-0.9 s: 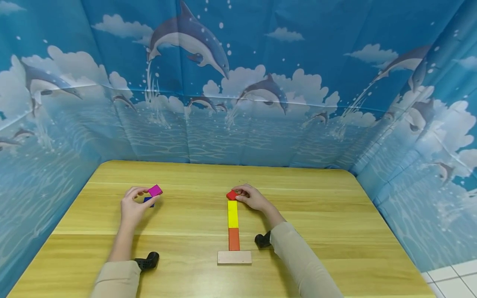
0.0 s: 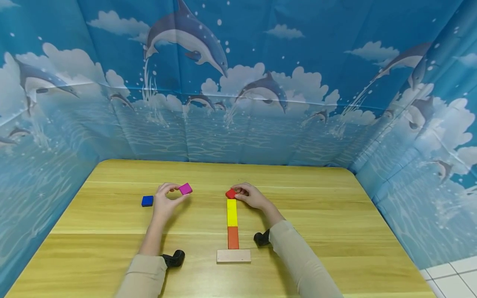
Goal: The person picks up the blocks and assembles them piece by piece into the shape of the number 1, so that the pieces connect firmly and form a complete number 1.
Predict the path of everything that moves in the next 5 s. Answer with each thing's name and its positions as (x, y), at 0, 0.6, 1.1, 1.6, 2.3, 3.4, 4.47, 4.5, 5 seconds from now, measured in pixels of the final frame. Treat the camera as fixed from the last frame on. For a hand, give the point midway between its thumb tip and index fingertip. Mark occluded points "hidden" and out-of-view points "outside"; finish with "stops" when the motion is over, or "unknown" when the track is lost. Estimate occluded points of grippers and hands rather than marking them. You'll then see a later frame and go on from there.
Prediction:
magenta square block: (186, 189) (203, 191) (213, 193) (219, 195) (222, 196) stops
left hand: (192, 191) (210, 193) (220, 196) (226, 197) stops

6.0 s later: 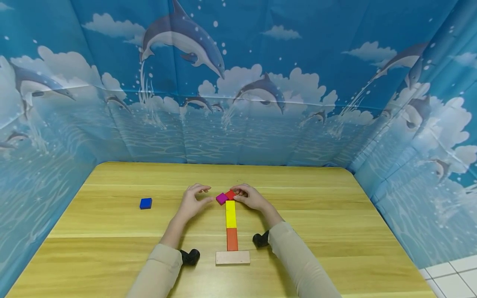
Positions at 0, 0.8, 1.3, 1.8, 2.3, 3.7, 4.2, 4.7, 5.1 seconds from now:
blue square block: (146, 203) (146, 203) (146, 203) (146, 203) (146, 203) (147, 203) (148, 198) (162, 194) (178, 194)
left hand: (219, 193) (186, 192) (162, 194) (152, 199) (149, 202) (151, 203) (153, 200) (167, 196) (183, 197)

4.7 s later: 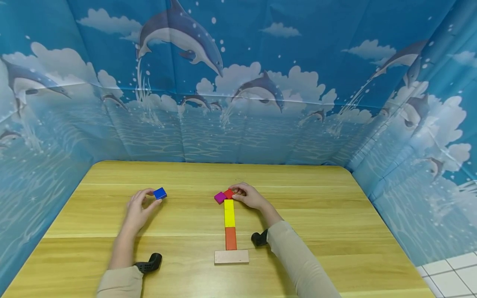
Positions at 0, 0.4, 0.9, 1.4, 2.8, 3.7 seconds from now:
blue square block: (160, 193) (176, 193) (193, 198) (202, 200) (214, 204) (215, 205)
left hand: (165, 196) (181, 196) (198, 199) (207, 202) (219, 207) (220, 207)

